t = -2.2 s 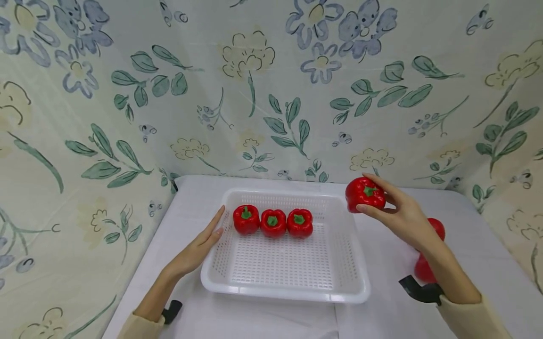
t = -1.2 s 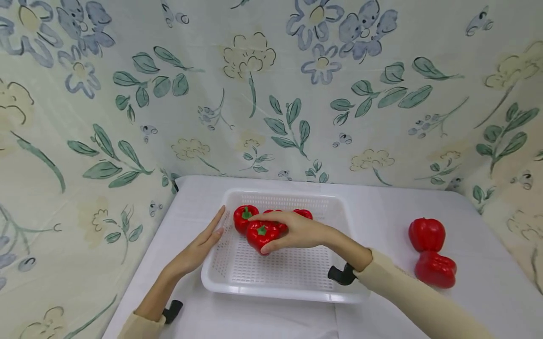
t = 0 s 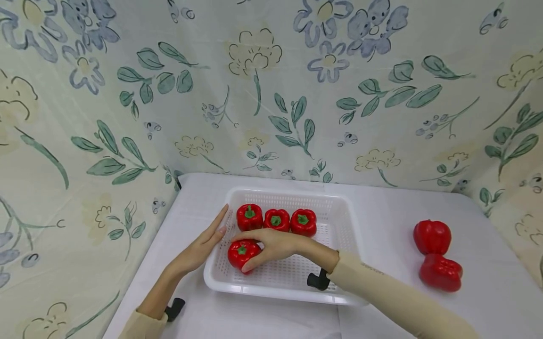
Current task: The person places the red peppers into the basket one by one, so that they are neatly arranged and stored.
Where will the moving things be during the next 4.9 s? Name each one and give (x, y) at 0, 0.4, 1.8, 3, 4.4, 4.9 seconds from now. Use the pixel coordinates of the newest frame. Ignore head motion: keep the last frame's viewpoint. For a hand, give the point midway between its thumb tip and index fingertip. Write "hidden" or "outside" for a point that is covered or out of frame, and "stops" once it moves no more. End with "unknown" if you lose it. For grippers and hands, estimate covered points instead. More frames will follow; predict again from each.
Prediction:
red bell pepper: (441, 272) (441, 272) (441, 272) (441, 272) (450, 279) (456, 297)
right hand: (240, 256) (238, 255) (252, 237) (431, 233) (446, 264) (449, 283)

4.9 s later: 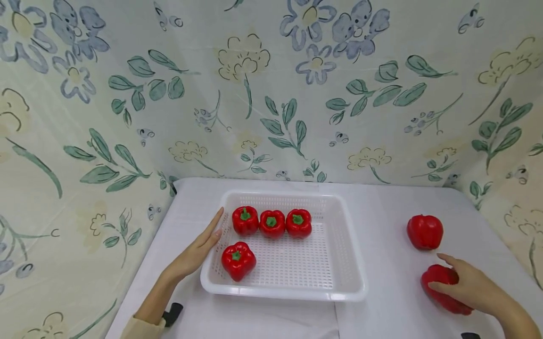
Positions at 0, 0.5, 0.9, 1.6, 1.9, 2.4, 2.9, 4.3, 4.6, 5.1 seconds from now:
red bell pepper: (445, 288) (448, 297) (438, 287) (433, 278) (427, 262) (410, 242) (382, 219) (294, 221) (283, 232) (274, 255)
right hand: (441, 276) (446, 282) (433, 275) (432, 271) (429, 255) (411, 238) (384, 218) (294, 223) (283, 235) (276, 257)

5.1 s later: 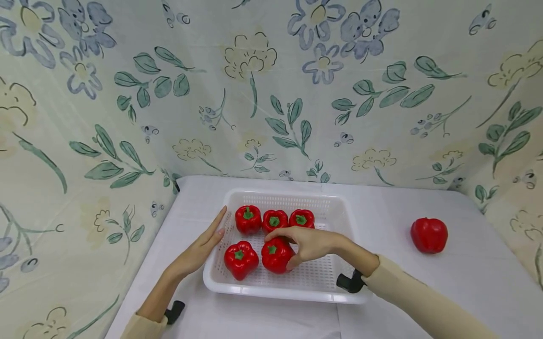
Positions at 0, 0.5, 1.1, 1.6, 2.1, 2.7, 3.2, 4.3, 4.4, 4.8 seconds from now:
red bell pepper: (428, 235) (428, 235) (428, 235) (428, 235) (428, 235) (428, 235) (428, 235) (428, 234) (425, 233) (404, 213)
right hand: (279, 257) (276, 259) (279, 258) (278, 257) (290, 251) (360, 204) (433, 206) (434, 223) (430, 221) (408, 202)

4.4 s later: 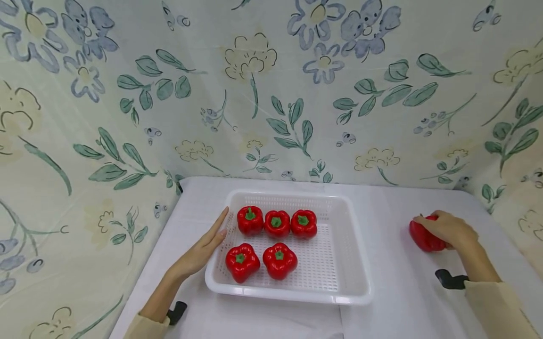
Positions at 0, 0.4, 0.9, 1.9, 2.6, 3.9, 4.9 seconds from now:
red bell pepper: (428, 234) (406, 214) (372, 193) (325, 231) (316, 249) (315, 256) (315, 255)
right hand: (435, 222) (412, 202) (380, 186) (330, 228) (318, 246) (315, 254) (317, 253)

